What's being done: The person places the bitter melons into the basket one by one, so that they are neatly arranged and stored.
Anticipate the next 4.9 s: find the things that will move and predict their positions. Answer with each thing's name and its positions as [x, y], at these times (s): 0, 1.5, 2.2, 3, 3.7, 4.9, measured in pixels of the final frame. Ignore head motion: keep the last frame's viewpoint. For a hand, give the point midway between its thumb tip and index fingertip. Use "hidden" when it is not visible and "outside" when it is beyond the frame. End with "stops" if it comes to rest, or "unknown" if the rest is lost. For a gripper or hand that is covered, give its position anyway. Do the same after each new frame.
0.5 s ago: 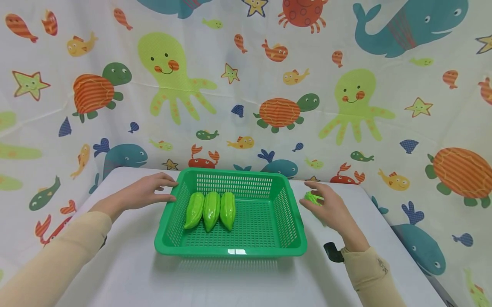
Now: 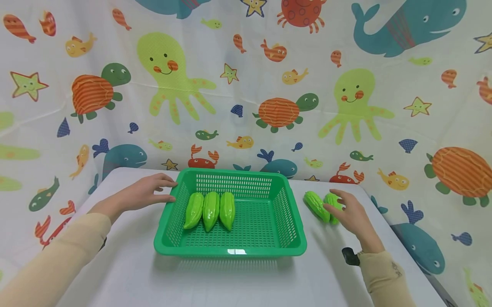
green bitter melon: [333, 207] [332, 208] [334, 208] [329, 194] [310, 182] [269, 181]
right hand: [323, 198] [327, 203] [327, 204] [323, 189] [303, 178] [259, 178]

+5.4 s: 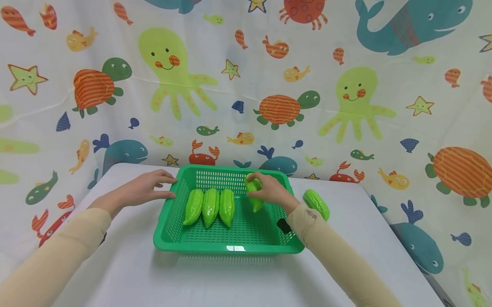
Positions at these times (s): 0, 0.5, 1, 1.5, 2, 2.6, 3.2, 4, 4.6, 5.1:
green bitter melon: [254, 193] [247, 205] [245, 208] stops
right hand: [242, 188] [235, 200] [232, 204] [231, 205] [231, 204] [246, 196] [268, 180] [299, 188] [309, 197] [307, 200]

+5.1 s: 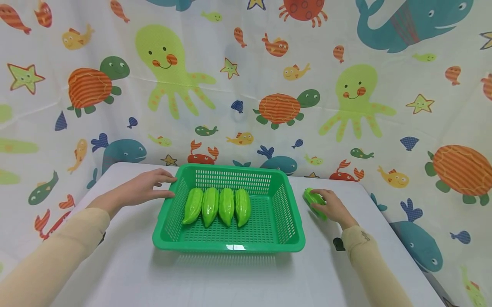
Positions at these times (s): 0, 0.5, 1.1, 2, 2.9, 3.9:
green bitter melon: [315, 203] [314, 205] [314, 205] [309, 186] [288, 174] [267, 185]
right hand: [307, 200] [305, 202] [305, 198] [300, 180] [278, 167] [254, 178]

